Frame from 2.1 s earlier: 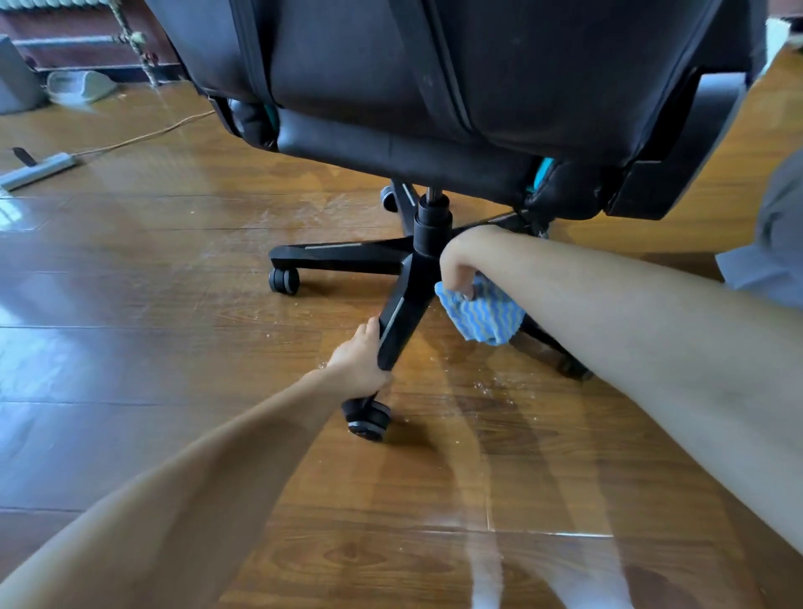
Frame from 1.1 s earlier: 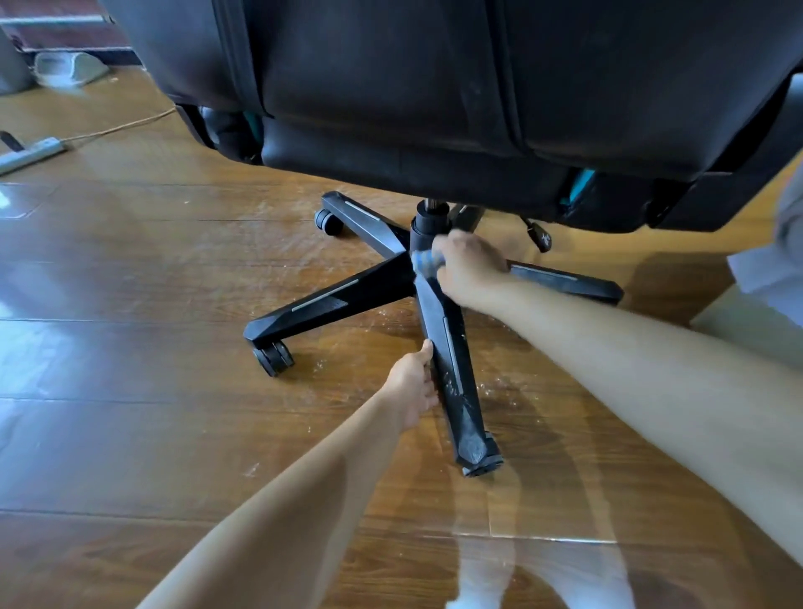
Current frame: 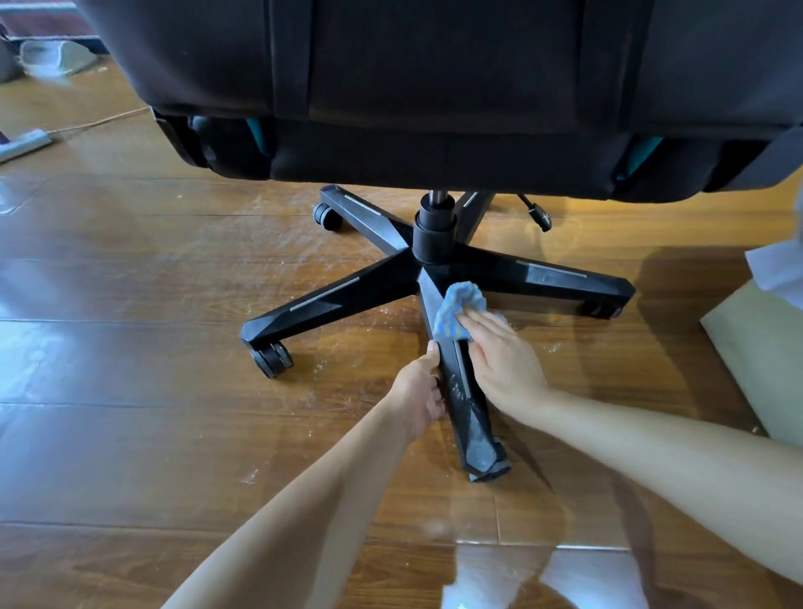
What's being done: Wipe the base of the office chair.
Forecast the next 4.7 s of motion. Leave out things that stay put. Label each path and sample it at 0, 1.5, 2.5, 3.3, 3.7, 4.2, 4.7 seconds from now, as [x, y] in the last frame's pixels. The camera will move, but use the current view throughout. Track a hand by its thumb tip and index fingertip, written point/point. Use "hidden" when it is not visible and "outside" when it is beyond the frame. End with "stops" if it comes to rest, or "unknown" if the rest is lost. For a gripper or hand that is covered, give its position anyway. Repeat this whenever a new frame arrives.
blue striped rag: [459, 309] [423, 273] [427, 296] [450, 367] [442, 316] [453, 335] [470, 421]
left hand: [442, 346]/[457, 365] [443, 347]/[455, 368] [440, 401]/[443, 389] [414, 391]/[417, 373] [414, 393]/[420, 376] [420, 379]/[428, 365] [425, 367]/[429, 336]
right hand: [476, 339]/[461, 312] [457, 300]/[427, 277] [459, 315]/[425, 302] [488, 385]/[456, 377] [461, 331]/[442, 324] [470, 358]/[452, 346] [488, 444]/[466, 438]

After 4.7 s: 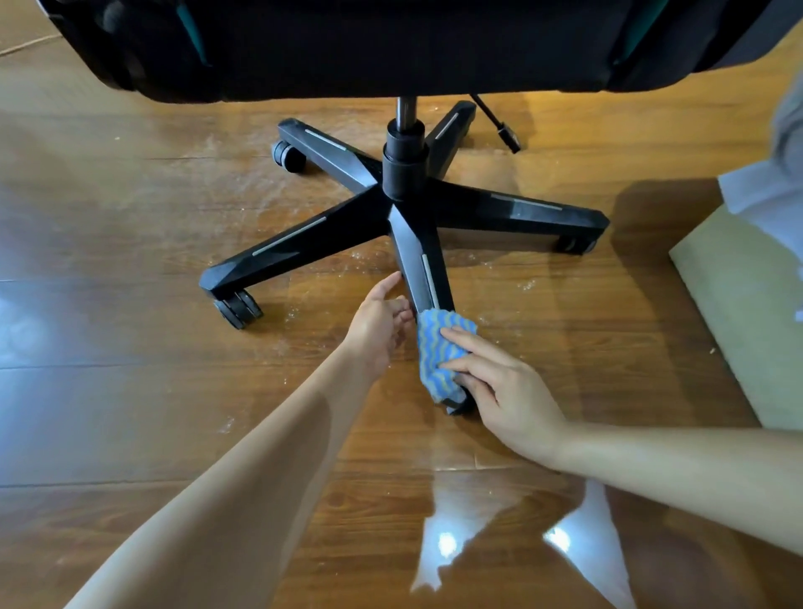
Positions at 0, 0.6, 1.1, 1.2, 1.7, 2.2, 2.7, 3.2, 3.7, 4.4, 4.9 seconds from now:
blue striped rag: [444, 355] [453, 370] [433, 227] [438, 242] [438, 242] [458, 344] [435, 223] [419, 245] [409, 236] [447, 381] [468, 378]
left hand: [399, 308]/[401, 277] [395, 293]/[399, 272] [417, 270]/[402, 267] [421, 278]/[396, 264] [424, 282]/[398, 264] [418, 287]/[390, 264] [424, 288]/[395, 267] [421, 311]/[399, 289] [374, 341]/[387, 320] [388, 320]/[398, 308] [422, 276]/[398, 276]
right hand: [462, 376]/[440, 372] [470, 400]/[450, 384] [441, 237]/[440, 223] [446, 254]/[443, 240] [445, 245]/[438, 239] [470, 358]/[462, 368] [446, 229]/[441, 239] [438, 267]/[425, 249] [392, 295]/[397, 291] [483, 419]/[455, 419] [498, 397]/[484, 402]

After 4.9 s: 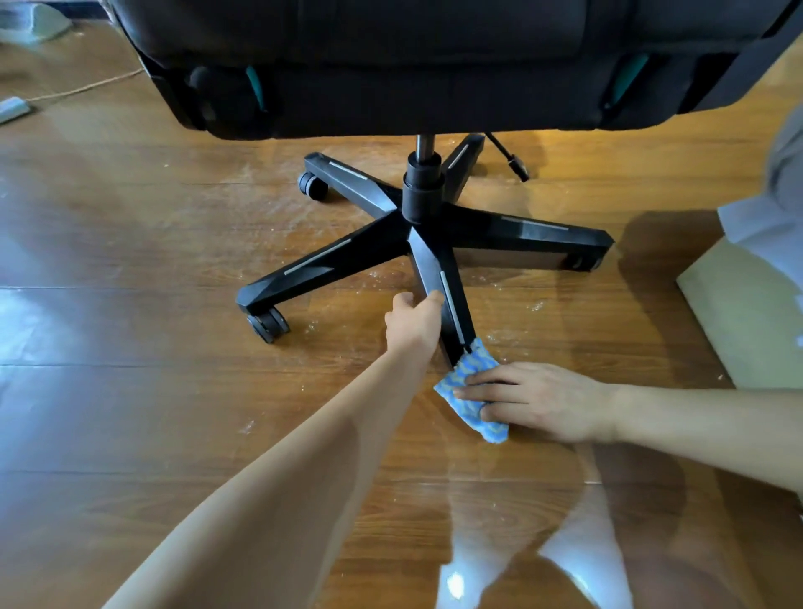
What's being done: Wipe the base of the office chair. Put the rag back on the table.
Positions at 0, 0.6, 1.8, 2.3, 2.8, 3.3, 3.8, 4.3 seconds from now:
blue striped rag: [474, 390] [492, 326] [405, 229] [377, 277] [377, 283] [286, 267] [64, 364] hidden
black office chair: [424, 175] [424, 173] [395, 170] [396, 189] [377, 194] stops
left hand: [434, 294]/[412, 294] [468, 337]/[415, 295] [371, 307]/[392, 329] [370, 320]/[393, 335] [353, 348]/[365, 336] [266, 284]/[279, 271] [36, 317]/[75, 325] unknown
right hand: [502, 409]/[489, 413] [492, 297]/[487, 306] [395, 211]/[385, 208] [395, 290]/[382, 289] [366, 307]/[354, 310] [280, 244]/[265, 238] [71, 331]/[69, 322] unknown

